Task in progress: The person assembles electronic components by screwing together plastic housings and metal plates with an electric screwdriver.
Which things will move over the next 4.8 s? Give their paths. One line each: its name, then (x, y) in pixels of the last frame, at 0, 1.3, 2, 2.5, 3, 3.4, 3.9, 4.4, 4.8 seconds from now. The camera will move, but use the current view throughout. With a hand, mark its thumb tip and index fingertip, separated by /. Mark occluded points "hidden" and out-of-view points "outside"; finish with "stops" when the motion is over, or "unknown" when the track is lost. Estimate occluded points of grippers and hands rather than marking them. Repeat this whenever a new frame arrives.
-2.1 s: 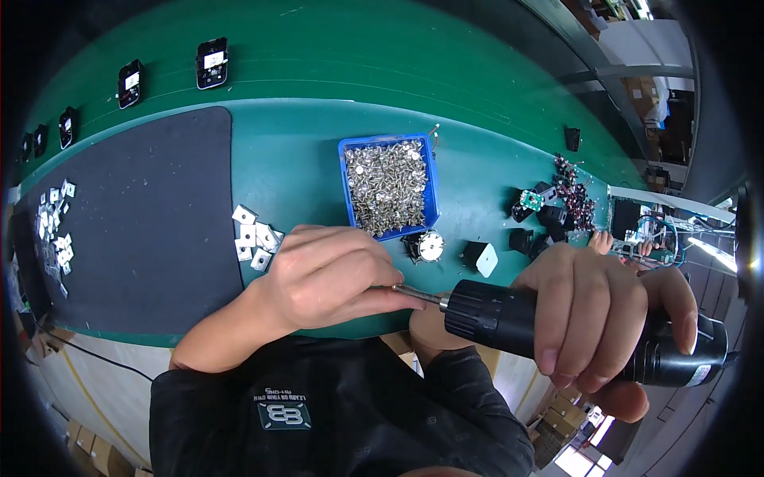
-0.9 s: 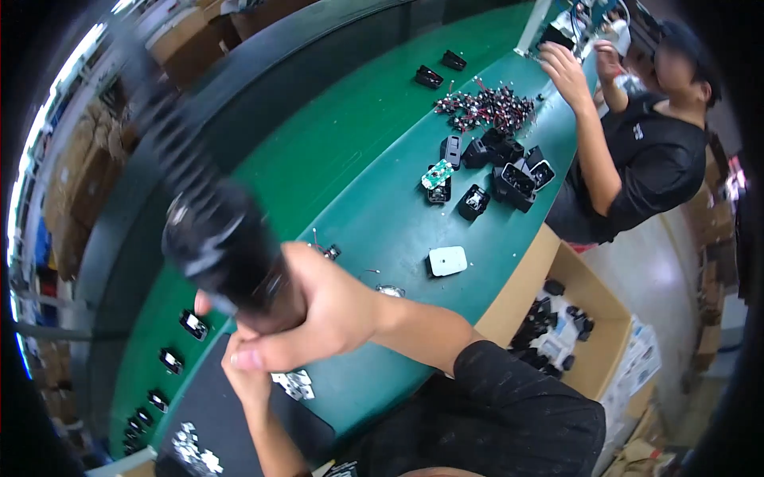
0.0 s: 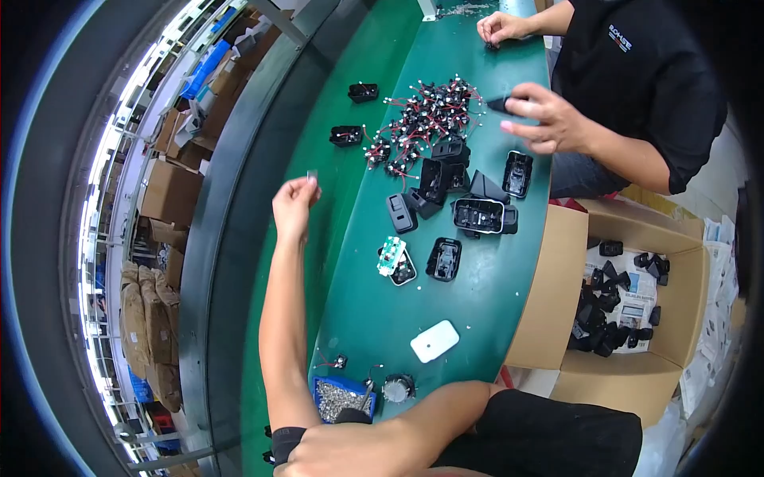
black electric screwdriver: (349, 422) (363, 407) (292, 472) (255, 396) (271, 452) (275, 447) stops
black plastic housing: (346, 136) (341, 145) (285, 326) (308, 429) (316, 435) (321, 424) stops
small square metal plate: (312, 176) (336, 142) (281, 322) (292, 390) (304, 441) (310, 431) hidden hidden hidden
left hand: (313, 181)/(313, 183) (338, 142)/(332, 146) (287, 318)/(281, 304) (318, 419)/(302, 408) (336, 436)/(294, 418) (342, 428)/(306, 415) stops
right hand: outside outside/(281, 466) (324, 462)/(280, 435) (277, 415)/(249, 376) (260, 467)/(234, 435) (267, 456)/(241, 428) (270, 455)/(245, 430) stops

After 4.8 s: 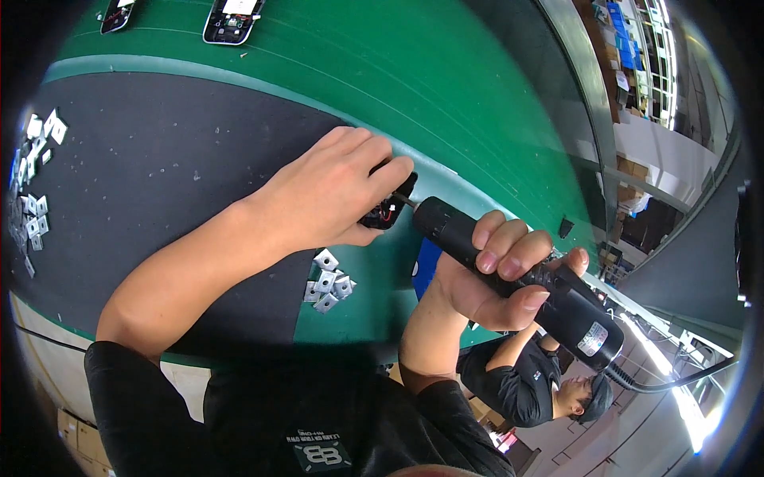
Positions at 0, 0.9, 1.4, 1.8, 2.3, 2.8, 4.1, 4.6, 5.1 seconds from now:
black electric screwdriver: (521, 277) (519, 286) (566, 353) (550, 322) (549, 339) (556, 363) (559, 372) (571, 350) (614, 321)
black plastic housing: (387, 198) (386, 201) (407, 145) (420, 77) stops
small square metal plate: hidden hidden (410, 140) (416, 71) stops
small silver screw: hidden hidden hidden hidden hidden (463, 269) (503, 317) (523, 324) hidden
left hand: (369, 224)/(404, 168) (373, 225)/(408, 167) (376, 155)/(418, 100) (388, 83)/(427, 19) (439, 235)/(472, 219) (448, 271)/(472, 262) (443, 320)/(473, 287) (305, 274)/(327, 252) (300, 276)/(331, 256)
right hand: (542, 309)/(592, 251) (503, 280)/(546, 267) (584, 366)/(623, 338) (557, 308)/(585, 294) (563, 347)/(589, 319) (572, 392)/(607, 353) (572, 419)/(610, 383) (599, 384)/(626, 334) (585, 359)/(593, 332)

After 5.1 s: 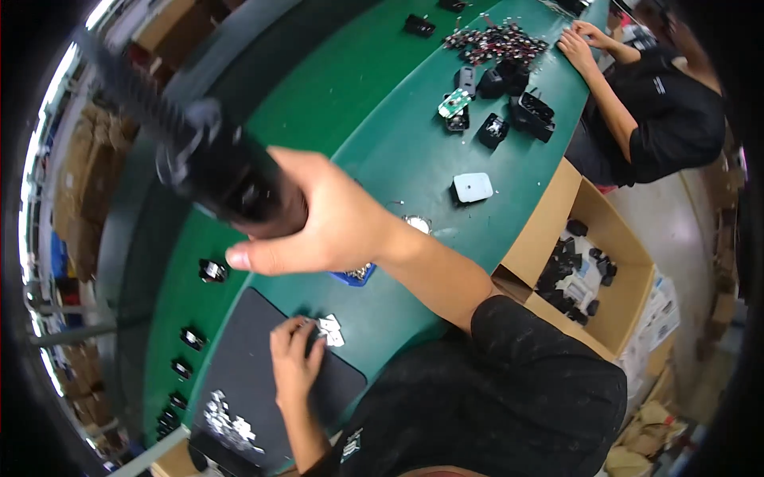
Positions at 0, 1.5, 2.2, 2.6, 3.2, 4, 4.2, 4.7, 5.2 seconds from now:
black electric screwdriver: (227, 176) (418, 264) (448, 251) (460, 219) (257, 224) (260, 262) (252, 271) (245, 291) (326, 215)
black plastic housing: (419, 25) (419, 25) (419, 25) (374, 55) (265, 295) (263, 299) (259, 301) (252, 306) (202, 267)
small square metal plate: (318, 326) (364, 64) (393, 35) (362, 59) (268, 287) (260, 293) (257, 295) (251, 299) (200, 267)
small silver screw: hidden (435, 220) (460, 218) (479, 187) (359, 245) (262, 292) (255, 296) hidden hidden
left hand: (323, 343)/(310, 324) (359, 71)/(350, 74) (389, 33)/(376, 31) (347, 66)/(343, 60) (291, 286)/(266, 256) (319, 289)/(280, 258) (317, 288)/(279, 257) (313, 289)/(277, 257) (242, 246)/(203, 230)
right hand: (240, 264)/(245, 216) (396, 366)/(365, 349) (437, 302)/(405, 267) (417, 305)/(377, 277) (271, 287)/(253, 238) (254, 267)/(239, 226) (251, 277)/(236, 242) (251, 303)/(232, 273) (305, 219)/(305, 148)

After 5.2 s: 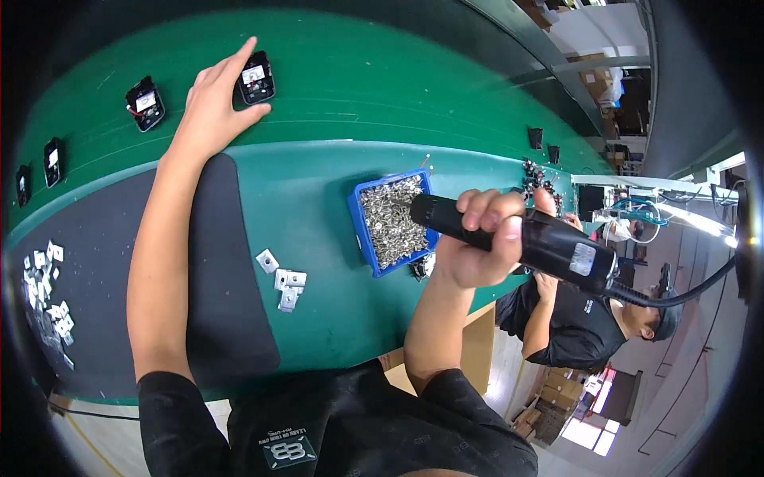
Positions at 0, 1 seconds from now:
black electric screwdriver: (516, 236) (523, 260)
left hand: (257, 104)/(255, 41) (380, 229)/(389, 207)
right hand: (514, 226)/(550, 187) (564, 281)/(587, 229)

